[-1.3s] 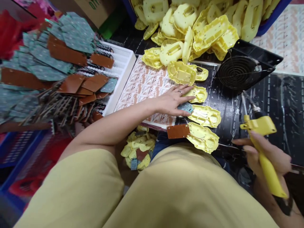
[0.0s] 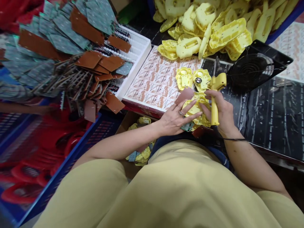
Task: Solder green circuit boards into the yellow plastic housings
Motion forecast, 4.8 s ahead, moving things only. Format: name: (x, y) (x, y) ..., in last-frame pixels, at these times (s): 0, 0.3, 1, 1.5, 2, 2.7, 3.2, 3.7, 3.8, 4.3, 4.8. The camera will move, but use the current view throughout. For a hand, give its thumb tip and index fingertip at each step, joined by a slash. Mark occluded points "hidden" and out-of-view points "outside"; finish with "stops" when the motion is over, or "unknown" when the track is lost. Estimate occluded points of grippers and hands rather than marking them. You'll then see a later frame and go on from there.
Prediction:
yellow soldering gun: (218, 83) (235, 67) (209, 70) (221, 78) (196, 77) (210, 90) (227, 94) (229, 101) (224, 101) (232, 99) (229, 98)
yellow plastic housing: (203, 118) (201, 114) (134, 141) hidden hidden hidden hidden hidden hidden hidden hidden
yellow plastic housing: (195, 109) (194, 109) (129, 139) hidden hidden hidden hidden hidden hidden hidden hidden
yellow plastic housing: (199, 98) (199, 98) (199, 98) (198, 105) (127, 120) hidden hidden hidden hidden hidden hidden
yellow plastic housing: (202, 80) (202, 80) (202, 80) (202, 80) (192, 101) (197, 99) (208, 109) (207, 118) (206, 117) (204, 116) (204, 115)
yellow plastic housing: (184, 79) (184, 79) (184, 79) (184, 79) (184, 79) (184, 82) (202, 93) (204, 96) (204, 96) (201, 91) (201, 91)
green circuit board: (188, 125) (184, 124) (129, 145) hidden hidden hidden hidden hidden hidden hidden hidden
brown-backed circuit board: (184, 96) (184, 96) (184, 96) (161, 116) (132, 141) hidden hidden hidden hidden hidden hidden
left hand: (181, 126)/(200, 114) (179, 121)/(195, 112) (134, 145)/(134, 136) (191, 111)/(196, 99) (116, 121)/(126, 122) (182, 89)/(186, 81) (195, 99)/(206, 96) (198, 101)/(206, 103) (199, 100)/(206, 101) (125, 38)/(117, 36) (125, 26)/(114, 21)
right hand: (199, 104)/(202, 96) (208, 92)/(214, 82) (198, 96)/(200, 84) (205, 98)/(208, 90) (184, 104)/(188, 91) (202, 109)/(202, 102) (209, 114)/(212, 105) (210, 122)/(214, 108) (209, 122)/(212, 108) (214, 114)/(218, 102) (210, 117)/(215, 104)

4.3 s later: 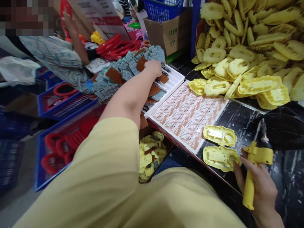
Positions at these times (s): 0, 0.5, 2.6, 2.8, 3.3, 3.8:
yellow soldering gun: (259, 155) (255, 153) (293, 213) (273, 214) (248, 202) hidden
brown-backed circuit board: (162, 78) (166, 76) (198, 156) stops
left hand: (168, 72)/(162, 70) (170, 67)/(164, 64) (215, 150)/(215, 152) stops
right hand: (233, 161)/(240, 153) (228, 163)/(236, 154) (282, 223)/outside (265, 222)/(288, 224) (246, 216)/(253, 220) unknown

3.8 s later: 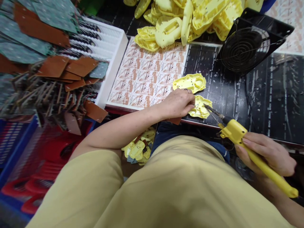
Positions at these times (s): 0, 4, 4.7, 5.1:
yellow soldering gun: hidden (212, 75) (253, 87) (226, 105)
yellow plastic housing: (190, 83) (192, 85) (198, 85) (198, 85)
brown-backed circuit board: (174, 120) (175, 113) stops

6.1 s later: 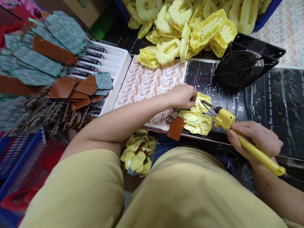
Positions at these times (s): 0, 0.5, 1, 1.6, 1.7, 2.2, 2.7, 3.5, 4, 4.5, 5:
yellow soldering gun: (225, 119) (232, 118) (234, 116) (228, 115) (226, 115) (223, 114) (240, 109) (252, 110) (253, 112) (253, 115) (250, 109)
yellow plastic housing: (195, 122) (195, 122) (195, 122) (195, 122) (195, 122) (195, 122) (195, 122) (177, 128) hidden hidden hidden
yellow plastic housing: (199, 103) (199, 103) (199, 103) (199, 103) (199, 103) (199, 103) (199, 103) (164, 110) hidden hidden hidden
brown-backed circuit board: (176, 127) (176, 127) (176, 127) (176, 127) (176, 127) (176, 127) (176, 127) (155, 134) hidden hidden hidden
green circuit board: hidden (173, 98) (180, 97) (168, 93) (168, 93) (168, 92) (167, 92) (154, 119) hidden hidden hidden
yellow plastic housing: (168, 51) (168, 51) (168, 51) (168, 51) (168, 51) (168, 51) (168, 51) (168, 51) (168, 51) (167, 51) (182, 101)
left hand: (189, 103)/(191, 106) (166, 90)/(168, 92) (180, 90)/(181, 91) (189, 99)/(192, 100) (190, 99)/(192, 100) (190, 99)/(192, 100) (190, 99)/(192, 100) (157, 126)/(162, 113) unknown
right hand: (224, 128)/(228, 128) (232, 128)/(240, 130) (234, 125)/(243, 122) (228, 125)/(234, 126) (226, 124)/(232, 126) (226, 123)/(230, 127) (237, 120)/(253, 107) (256, 120)/(261, 111) unknown

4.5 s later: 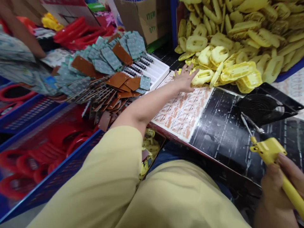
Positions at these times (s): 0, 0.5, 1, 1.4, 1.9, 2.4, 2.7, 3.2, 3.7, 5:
yellow soldering gun: (270, 151) (268, 144) (246, 134) (276, 143) (258, 148) (266, 149) (244, 148) (251, 151) hidden (241, 141)
yellow plastic housing: (202, 77) (204, 119) (221, 134) (238, 144) (241, 142) (245, 151) (228, 151) (230, 150) hidden (213, 144)
yellow plastic housing: hidden (208, 96) (216, 110) (216, 110) (216, 110) (217, 107) (216, 113) (212, 114) (216, 113) (211, 111)
yellow plastic housing: hidden (189, 99) (197, 113) (199, 109) (199, 109) (199, 109) (199, 109) (212, 101) (206, 97) (206, 97)
yellow plastic housing: hidden hidden (206, 120) (209, 125) (220, 143) (223, 126) (219, 132) (212, 127) stops
left hand: (194, 92)/(198, 71) (191, 122)/(198, 109) (198, 133)/(205, 122) (197, 131)/(208, 129) (203, 142)/(212, 141) (218, 124)/(218, 111) (211, 127)/(216, 116) (208, 106)/(208, 98) (212, 122)/(218, 112) (153, 80)/(141, 75)
right hand: (264, 162)/(277, 155) (253, 152)/(284, 150) (229, 142)/(227, 139) (246, 149)/(248, 142) (235, 155)/(238, 151) (240, 155)/(244, 151) (222, 155)/(228, 151) (229, 160)/(234, 155) unknown

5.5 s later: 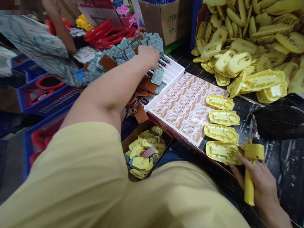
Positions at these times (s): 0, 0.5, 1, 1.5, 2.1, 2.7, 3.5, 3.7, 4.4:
yellow soldering gun: (253, 151) (248, 150) (252, 148) (244, 148) (246, 151) (295, 190) (250, 193) (247, 193) (267, 198)
yellow plastic housing: (223, 152) (222, 152) (220, 147) (219, 146) (219, 148) (224, 153) stops
brown-backed circuit board: hidden (172, 60) (202, 92) (190, 131) (188, 141) hidden hidden hidden hidden
left hand: (173, 65)/(161, 63) (165, 41)/(164, 47) (199, 72)/(203, 77) (215, 132)/(213, 133) (213, 139)/(214, 139) (213, 147)/(212, 148) (214, 149)/(213, 151) (214, 149)/(213, 151) (218, 149)/(216, 151)
right hand: (234, 162)/(235, 154) (228, 163)/(230, 156) (223, 157)/(230, 150) (223, 158)/(226, 153) (223, 163)/(229, 158) (269, 207)/(279, 193) (253, 211)/(254, 211) (250, 213)/(254, 213) (267, 212)/(280, 214)

